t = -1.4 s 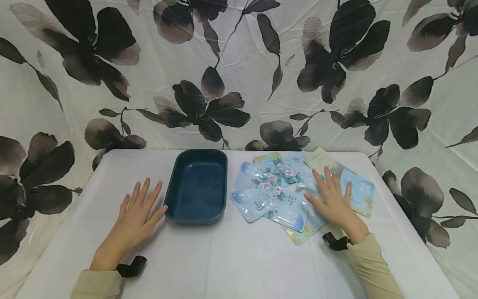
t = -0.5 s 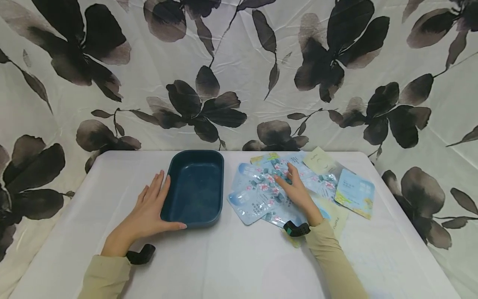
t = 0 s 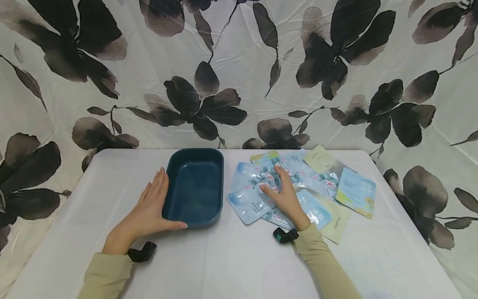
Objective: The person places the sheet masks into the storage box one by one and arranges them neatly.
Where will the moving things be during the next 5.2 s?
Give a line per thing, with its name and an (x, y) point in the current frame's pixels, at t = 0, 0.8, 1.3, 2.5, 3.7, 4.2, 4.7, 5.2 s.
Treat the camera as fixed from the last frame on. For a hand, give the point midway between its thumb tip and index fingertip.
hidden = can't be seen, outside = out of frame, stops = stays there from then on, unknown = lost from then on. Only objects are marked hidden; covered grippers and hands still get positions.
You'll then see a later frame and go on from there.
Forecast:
blue sheet mask with pink flowers: (253, 200) (252, 200) (251, 201) (248, 204) (257, 193) (258, 187) (260, 181) (254, 178)
right hand: (261, 176) (254, 187) (253, 189) (246, 193) (261, 179) (261, 179) (265, 176) (260, 173)

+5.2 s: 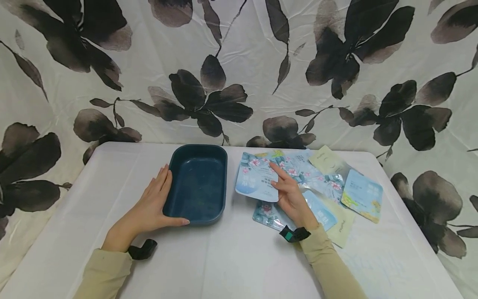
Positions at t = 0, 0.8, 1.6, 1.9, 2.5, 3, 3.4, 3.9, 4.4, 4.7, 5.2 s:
blue sheet mask with pink flowers: (258, 177) (221, 172) (196, 179) (192, 183) (192, 185) (195, 188) stops
right hand: (265, 172) (228, 163) (200, 166) (198, 170) (196, 175) (196, 168) (211, 161) (252, 160) (272, 170) (273, 181) (266, 200)

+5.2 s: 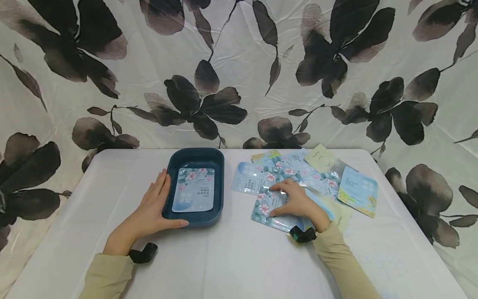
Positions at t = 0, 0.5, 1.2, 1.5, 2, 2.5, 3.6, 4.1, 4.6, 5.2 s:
blue sheet mask with pink flowers: (279, 209) (278, 213) (278, 205) (279, 201) (276, 192) (267, 183) (233, 170) (211, 172) (193, 184) (191, 187)
right hand: (263, 200) (261, 197) (272, 185) (275, 181) (277, 179) (273, 177) (239, 161) (216, 162) (200, 171) (196, 178)

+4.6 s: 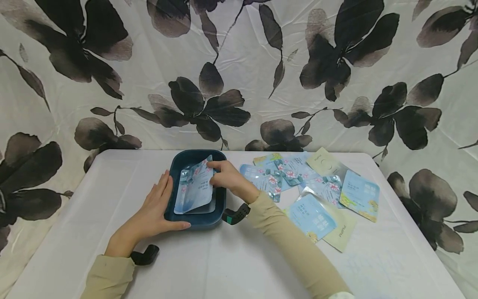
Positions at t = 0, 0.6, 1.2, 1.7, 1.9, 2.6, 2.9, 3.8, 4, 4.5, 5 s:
blue sheet mask with pink flowers: (259, 181) (259, 181) (259, 181) (259, 181) (259, 181) (258, 184) (258, 185) (260, 195) (260, 197) (261, 193) (261, 191)
right hand: (202, 173) (199, 180) (194, 172) (225, 149) (244, 143) (247, 173) (245, 176) (248, 188) (248, 187) (252, 182) (253, 181)

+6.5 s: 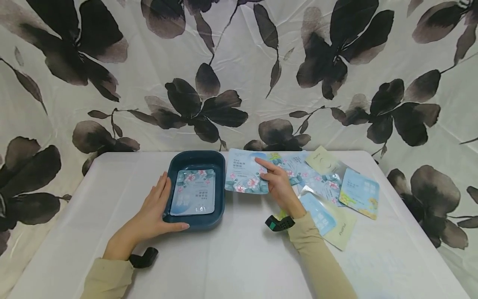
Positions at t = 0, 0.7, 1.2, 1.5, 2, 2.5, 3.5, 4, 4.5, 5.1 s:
blue sheet mask with pink flowers: (248, 172) (235, 171) (222, 177) (219, 181) (210, 180) (197, 184) (193, 190) stops
right hand: (251, 166) (241, 165) (229, 171) (225, 173) (213, 169) (197, 168) (191, 174) (214, 163) (254, 172) (288, 205)

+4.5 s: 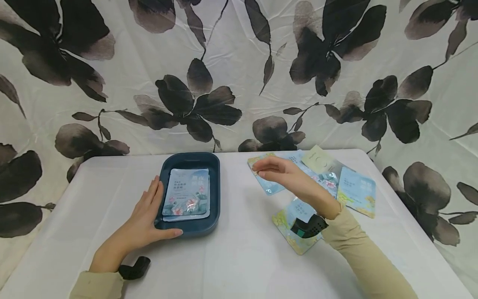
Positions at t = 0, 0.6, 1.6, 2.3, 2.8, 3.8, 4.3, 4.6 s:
blue sheet mask with yellow flowers: (302, 222) (302, 222) (302, 212) (287, 215) (275, 208) (272, 188) (256, 170) (242, 167)
right hand: (249, 170) (284, 205) (281, 208) (264, 197) (265, 195) (270, 180) (255, 164) (243, 160)

